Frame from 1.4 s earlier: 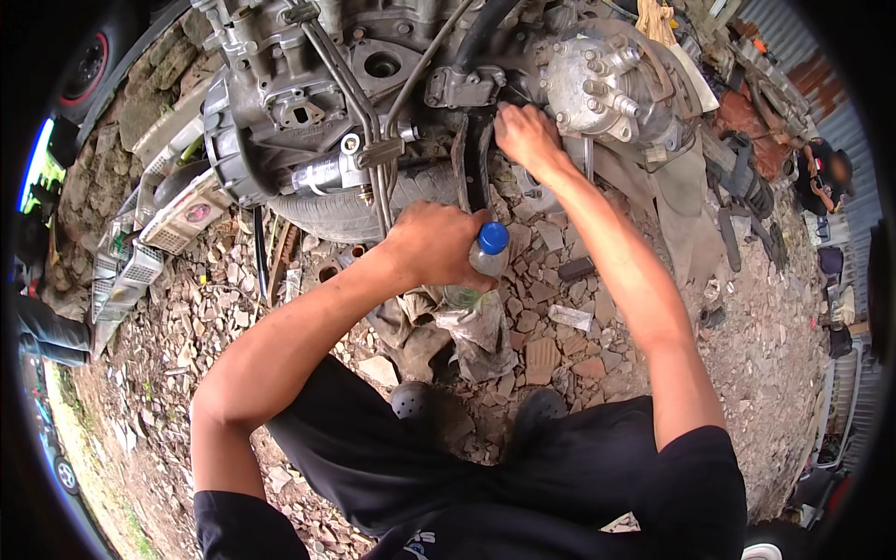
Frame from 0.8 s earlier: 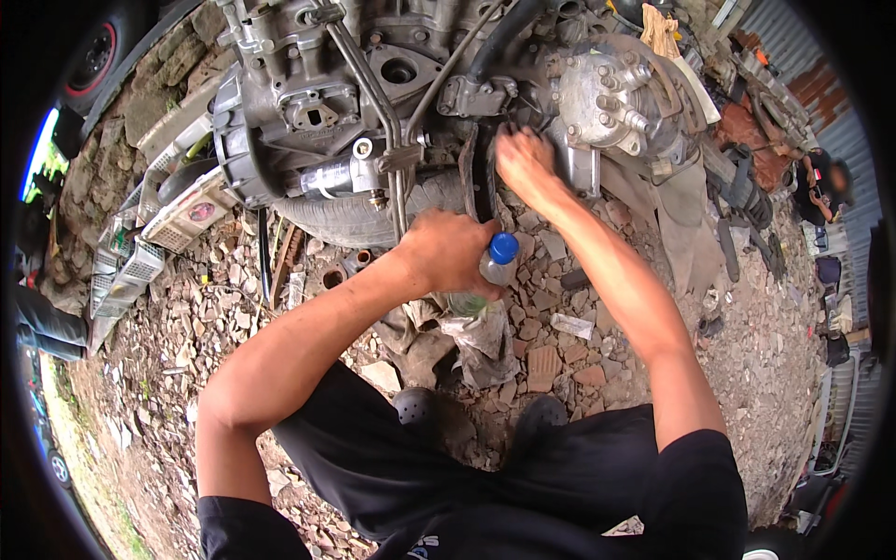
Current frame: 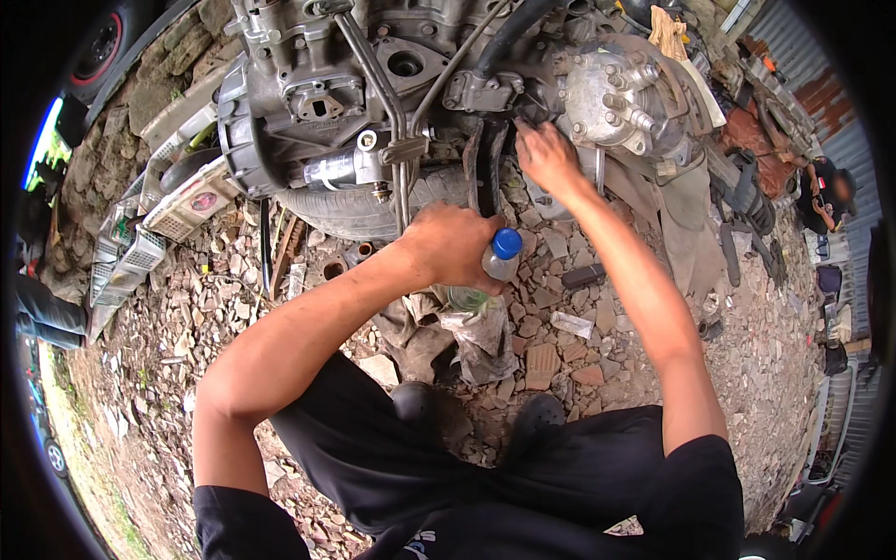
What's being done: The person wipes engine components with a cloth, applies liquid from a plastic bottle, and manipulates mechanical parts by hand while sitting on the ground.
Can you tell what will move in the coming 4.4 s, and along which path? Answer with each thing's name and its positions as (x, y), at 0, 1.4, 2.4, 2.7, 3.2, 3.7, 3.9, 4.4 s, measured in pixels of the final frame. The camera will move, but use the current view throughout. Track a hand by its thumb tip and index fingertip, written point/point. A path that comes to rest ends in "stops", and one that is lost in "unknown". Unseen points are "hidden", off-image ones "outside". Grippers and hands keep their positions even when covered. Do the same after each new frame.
small thin dark brush: (525, 120) (512, 148) hidden hidden hidden hidden hidden hidden
right hand: (521, 141)/(514, 122) (500, 145)/(493, 125) (521, 140)/(516, 128) (515, 147)/(514, 139) (503, 140)/(501, 130) (516, 149)/(513, 137) (511, 159)/(505, 131) (522, 156)/(520, 133)

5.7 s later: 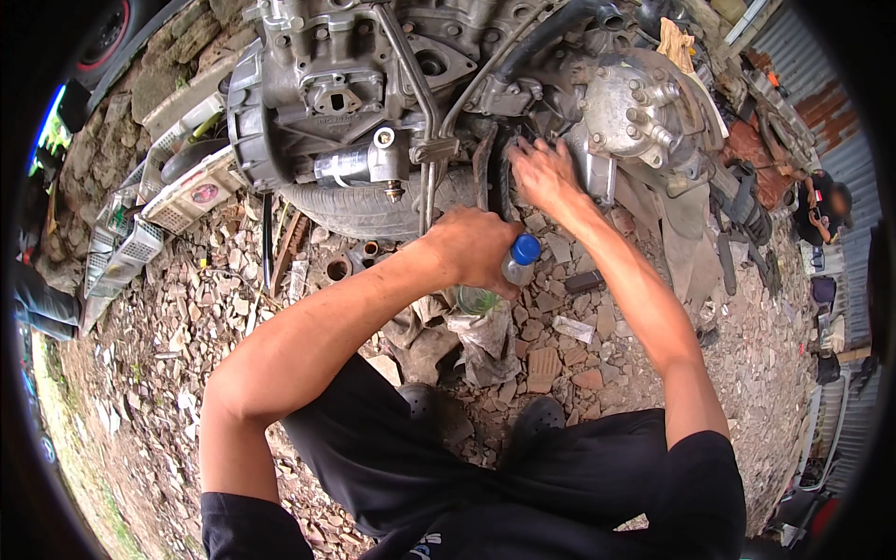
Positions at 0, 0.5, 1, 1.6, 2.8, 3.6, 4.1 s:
right hand: (524, 170)/(517, 151) (532, 155)/(530, 137) (530, 142)/(524, 127) (525, 141)/(524, 139) (529, 150)/(530, 145) (532, 134)/(538, 134) (532, 130)/(536, 121)

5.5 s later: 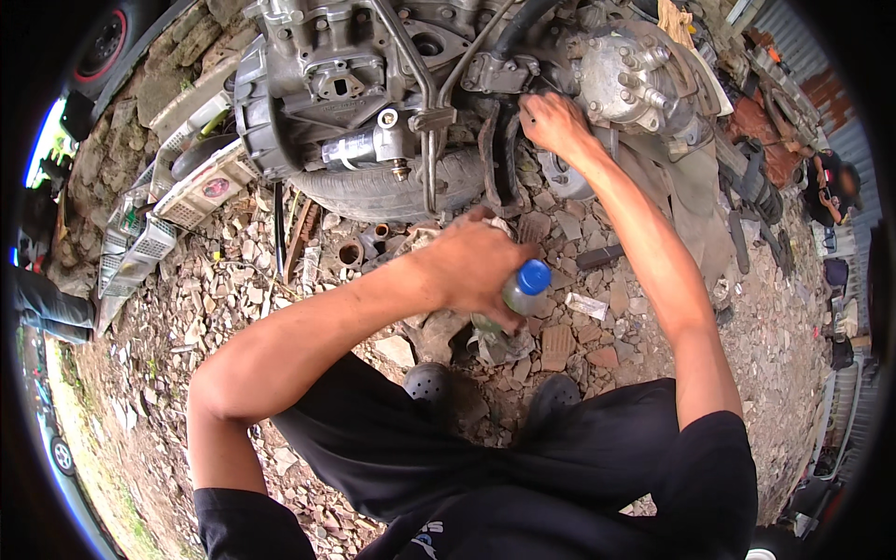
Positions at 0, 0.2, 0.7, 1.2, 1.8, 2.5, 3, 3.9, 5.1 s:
clear plastic bottle with blue cap: (514, 300) (503, 275) (498, 271) (494, 267) (495, 270) (509, 258) (505, 260) stops
left hand: (514, 323)/(522, 267) (502, 299)/(506, 239) (499, 293)/(501, 236) (494, 288)/(497, 230) (494, 289)/(496, 235) (508, 276)/(511, 219) (506, 278)/(507, 222) (507, 283)/(511, 229) (506, 286)/(513, 232)
right hand: (527, 115)/(525, 104) (532, 125)/(532, 114) (528, 133)/(521, 111) (514, 138)/(512, 123) (515, 129)/(525, 114) (523, 119)/(526, 100) (514, 119)/(510, 104) (522, 112)/(533, 100) (518, 108)/(516, 93)

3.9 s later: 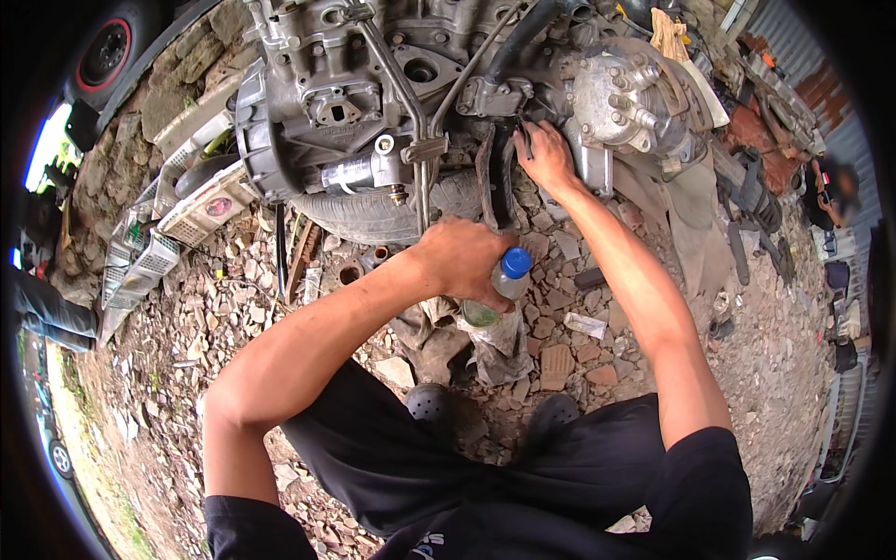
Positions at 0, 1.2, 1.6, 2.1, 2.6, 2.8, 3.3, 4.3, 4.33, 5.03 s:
clear plastic bottle with blue cap: (500, 287) (498, 290) (493, 289) (487, 291) (483, 290) (488, 289) (486, 289) (484, 289) (486, 288) (481, 293)
small thin dark brush: (526, 140) (530, 135) (521, 135) (533, 126) (529, 127) (538, 119) (534, 126) (538, 123) (534, 124) (521, 133)
left hand: (499, 307)/(503, 253) (498, 310)/(505, 256) (494, 310)/(497, 257) (490, 311)/(490, 261) (489, 306)/(486, 259) (493, 304)/(490, 257) (492, 304)/(491, 256) (489, 305)/(490, 259) stops
right hand: (514, 134)/(524, 122) (509, 130)/(507, 115) (506, 137)/(501, 127) (520, 125)/(518, 121) (516, 122)/(517, 117) (525, 117)/(526, 115) (517, 120)/(518, 117) (520, 121)/(522, 119) stops

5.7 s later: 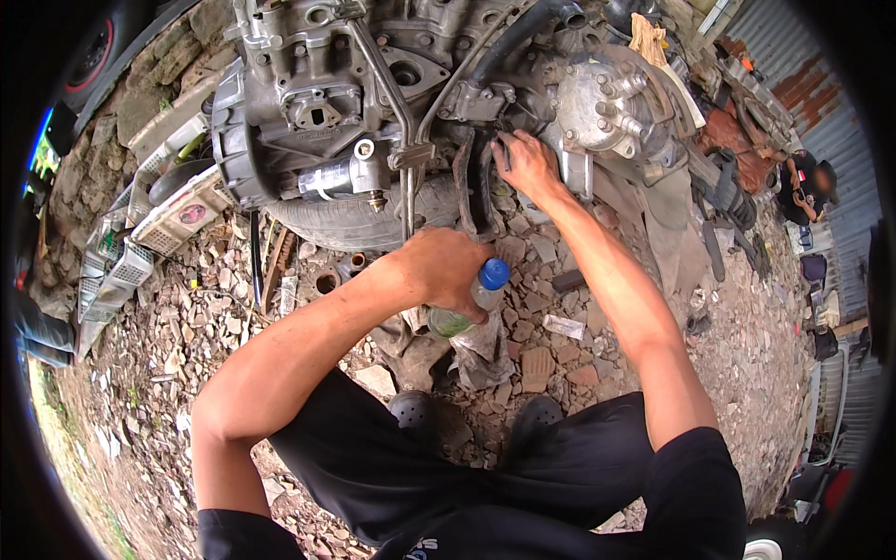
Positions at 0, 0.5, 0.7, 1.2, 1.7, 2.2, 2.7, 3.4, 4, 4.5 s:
clear plastic bottle with blue cap: (472, 300) (477, 298) (474, 298) (475, 300) (473, 301) (464, 302) (471, 300) (540, 318) (558, 303) (564, 305)
small thin dark brush: (504, 153) (507, 139) (510, 142) (505, 146) hidden hidden hidden (546, 258) hidden hidden
left hand: (475, 317)/(475, 270) (477, 315)/(476, 269) (477, 317)/(478, 268) (479, 317)/(483, 269) (476, 320)/(485, 269) (473, 321)/(479, 269) (474, 321)/(478, 271) (536, 340)/(536, 292) (572, 324)/(542, 286) (565, 329)/(541, 296)
right hand: (496, 149)/(504, 134) (500, 143)/(507, 132) (498, 139)/(505, 129) (505, 143)/(508, 133) (509, 146)/(509, 136) (510, 149)/(506, 136) (498, 156)/(501, 149) (539, 267)/(549, 269) (574, 298)/(570, 288) (581, 300)/(580, 295)

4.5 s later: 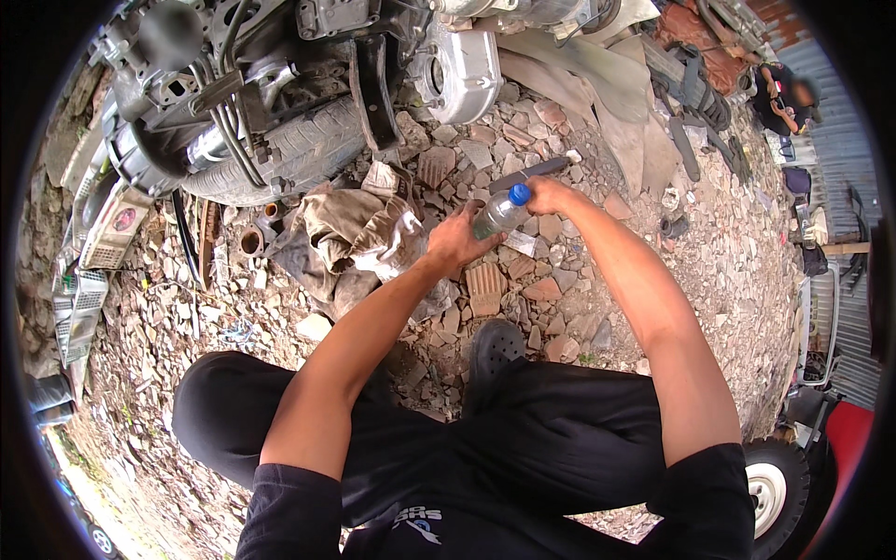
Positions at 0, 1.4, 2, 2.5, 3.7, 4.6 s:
small thin dark brush: hidden (440, 180) (454, 218) (424, 167) hidden (435, 61)
dirty grey-white rag: (435, 298) (435, 298) (418, 284) (386, 167) (359, 145) (377, 97)
left hand: (505, 240)/(475, 207) (426, 271)/(436, 256) (420, 247)/(418, 244) (353, 141)/(360, 144) (326, 149)/(337, 151) (383, 113)/(385, 110)
right hand: (526, 206)/(525, 200) (439, 193)/(449, 182) (451, 237)/(451, 213) (407, 183)/(419, 157) (379, 148)/(374, 142) (406, 59)/(410, 60)

